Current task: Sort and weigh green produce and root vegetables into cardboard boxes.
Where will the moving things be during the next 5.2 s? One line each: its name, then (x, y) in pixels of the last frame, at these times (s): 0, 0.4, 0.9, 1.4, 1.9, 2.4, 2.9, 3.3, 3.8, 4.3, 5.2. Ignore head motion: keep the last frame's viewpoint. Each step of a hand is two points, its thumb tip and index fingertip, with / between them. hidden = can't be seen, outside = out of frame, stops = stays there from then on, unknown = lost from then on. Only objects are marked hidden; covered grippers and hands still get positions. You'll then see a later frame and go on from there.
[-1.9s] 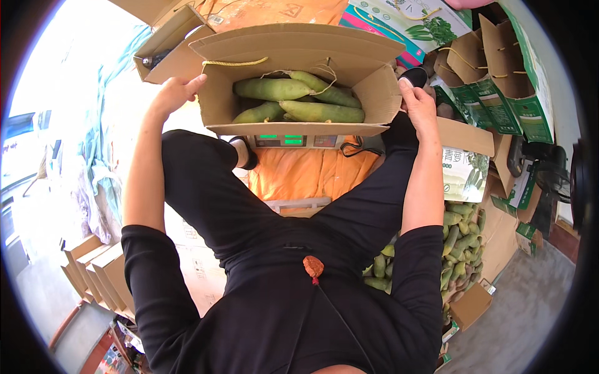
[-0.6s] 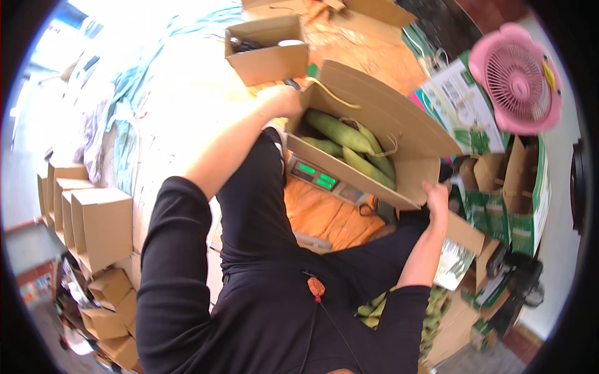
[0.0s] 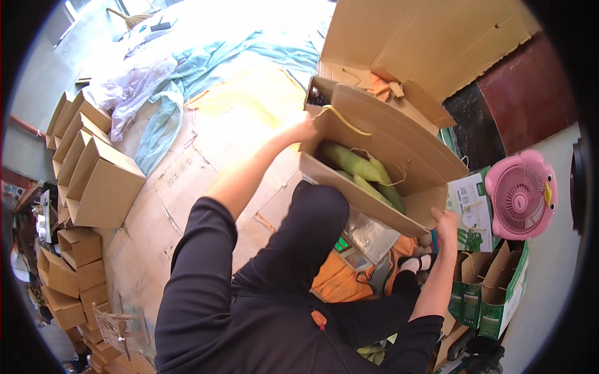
cardboard gift box of green radishes: (374, 164) (261, 160) (188, 254) (154, 261) stops
green and white cardboard gift box: (449, 335) (449, 335) (449, 335) (449, 335) (449, 335) (449, 335) (449, 335) (440, 326) (420, 332) (411, 356) (469, 232)
left hand: (314, 132)/(306, 131) (194, 167)/(189, 167) (149, 274)/(146, 272) (235, 210)/(233, 203) (242, 229)/(242, 221) (227, 247)/(225, 237) (233, 240)/(229, 238) (338, 177)/(338, 170) (382, 237)/(384, 229) (384, 237)/(384, 230) (401, 189)/(406, 170)
right hand: (433, 210)/(430, 211) (334, 169)/(343, 172) (231, 238)/(239, 237) (349, 171)/(348, 174) (400, 246)/(396, 247) (419, 256)/(418, 254) (426, 306)/(425, 306) (418, 297)/(424, 291) (420, 318)/(421, 318) (406, 360)/(415, 360) (427, 237)/(435, 227)

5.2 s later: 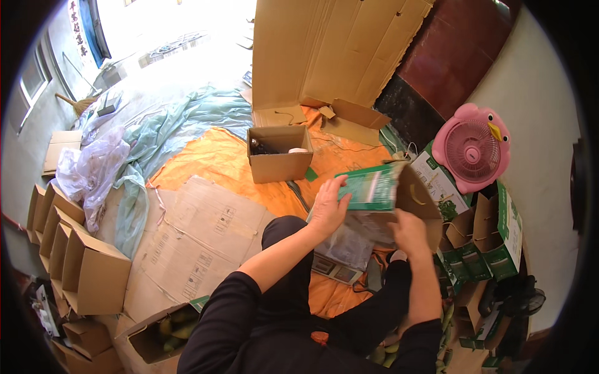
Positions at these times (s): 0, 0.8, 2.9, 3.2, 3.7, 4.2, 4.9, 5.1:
green and white cardboard gift box: (388, 201) (368, 221) (377, 229) (375, 234) (374, 234) (377, 232) stops
thick dark green radish: hidden hidden hidden (373, 359) (371, 360) (365, 358) (411, 333) (443, 298)
left hand: (349, 196)/(347, 179) (358, 242)/(355, 230) (340, 240)/(340, 240) (340, 237)/(344, 231) (341, 237)/(344, 233) (341, 238)/(345, 235) stops
right hand: (391, 225)/(395, 214) (375, 253)/(376, 251) (375, 320)/(377, 314) (339, 362)/(347, 360) (366, 355)/(375, 354) (368, 357)/(376, 352) (425, 333)/(433, 333) (460, 307)/(470, 305)

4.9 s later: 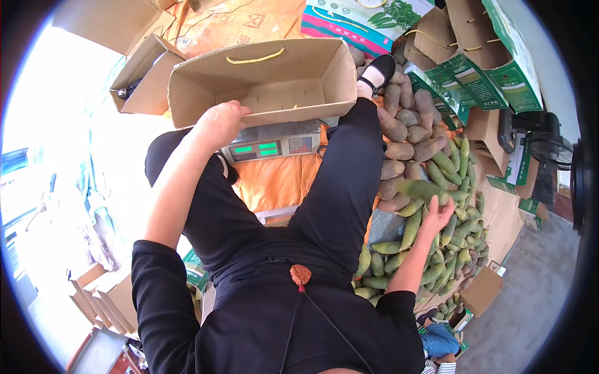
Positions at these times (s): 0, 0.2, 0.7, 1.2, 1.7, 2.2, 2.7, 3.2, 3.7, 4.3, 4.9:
green and white cardboard gift box: (262, 84) (262, 85) (259, 84) (269, 88) (276, 88) (270, 85) (259, 86) (263, 88) (260, 87) (263, 89) (266, 88)
thick dark green radish: (423, 191) (448, 144) (271, 86) (300, 89) stops
long green radish: hidden hidden hidden (348, 256) (348, 256) (358, 245) (368, 235) (448, 128) (275, 91) (265, 113) (265, 113)
right hand: (437, 197)/(449, 194) (476, 170)/(490, 164) (286, 83)/(303, 64) (400, 143)/(403, 138) (355, 256)/(359, 255) (331, 249)/(340, 242) (363, 236)/(371, 230) (470, 161)/(491, 152) (280, 94)/(274, 71) (378, 108)/(376, 95) (364, 251)/(368, 249)

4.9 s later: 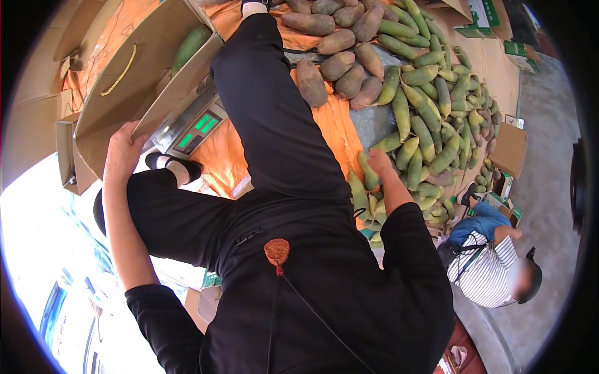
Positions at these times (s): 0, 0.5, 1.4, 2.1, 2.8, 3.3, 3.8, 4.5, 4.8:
curved green radish: (368, 171) (363, 166) (361, 129) (137, 68) (152, 83) stops
green radish with thin root: (388, 85) (388, 85) (388, 85) (388, 85) (388, 85) (388, 85) (388, 85) (395, 83) (393, 60)
left hand: (144, 136)/(144, 122) (145, 137)/(144, 123) (152, 136)/(149, 124) (142, 152)/(144, 150) (138, 147)/(135, 138) (140, 143)/(137, 136) (140, 144)/(139, 136) stops
right hand: (366, 160)/(370, 155) (361, 173)/(369, 155) (359, 131)/(368, 120) (146, 75)/(121, 56) (297, 7)/outside (363, 140)/(362, 136) (369, 102)/(368, 102) (405, 83)/(406, 81) (425, 51)/(429, 50)

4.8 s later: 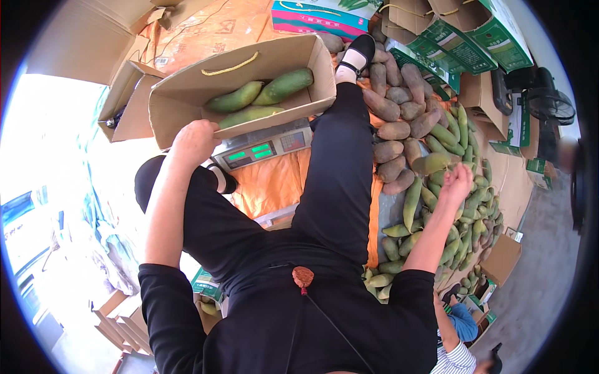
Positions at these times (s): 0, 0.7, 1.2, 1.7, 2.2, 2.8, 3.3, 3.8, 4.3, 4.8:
green and white cardboard gift box: (243, 89) (242, 93) (245, 88) (236, 91) (229, 86) (236, 90) (242, 87) (238, 90) (245, 88) (247, 90)
green radish with thin root: (433, 164) (215, 88) (229, 104) stops
green radish with pale tip: hidden hidden hidden (378, 280) (378, 280) (380, 276) (409, 182) (269, 75) (235, 128) (235, 128)
left hand: (217, 141)/(216, 134) (219, 140)/(217, 131) (215, 138)/(213, 129) (205, 135)/(204, 127) (193, 124)/(195, 114) (208, 137)/(211, 126) (213, 139)/(213, 126) (213, 141)/(210, 132) (209, 140)/(207, 131) (211, 140)/(212, 129)
right hand: (461, 166)/(464, 165) (205, 53)/(212, 43) (408, 123)/(406, 116) (384, 253)/(382, 255) (366, 270)/(360, 278) (382, 268)/(376, 275) (403, 206)/(398, 211) (296, 89)/(302, 84) (375, 95)/(373, 83) (368, 238)/(366, 238)

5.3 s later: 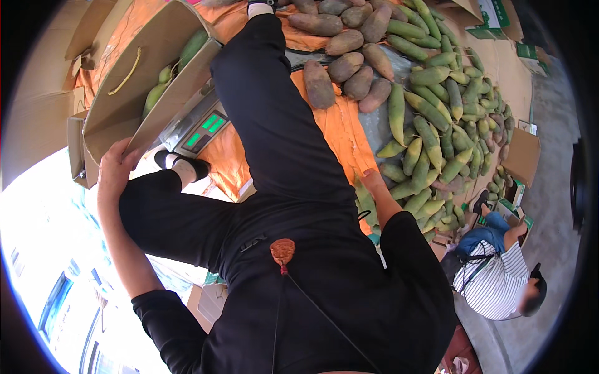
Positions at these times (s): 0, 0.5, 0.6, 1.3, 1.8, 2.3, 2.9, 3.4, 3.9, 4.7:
green and white cardboard gift box: (152, 82) (152, 83) (144, 92) (148, 87) (148, 88) (148, 89) (152, 85) (150, 85) (150, 89) (148, 91)
light green radish: (365, 200) (367, 177) (367, 172) (369, 139) outside (173, 87) stops
long tapered green radish: (396, 113) (396, 113) (396, 113) (396, 113) (396, 113) (396, 113) (396, 113) (396, 113) (388, 110) (404, 98)
left hand: (136, 156)/(135, 145) (147, 151)/(139, 134) (147, 151)/(138, 134) (151, 147)/(139, 131) unknown
right hand: (360, 177)/(364, 173) (359, 187)/(363, 178) (360, 191)/(363, 182) (368, 137)/(370, 127) outside (199, 27)/(194, 8) (376, 149)/(377, 145) (389, 146)/(406, 135) (372, 134)/(378, 133) (430, 94)/(436, 86)

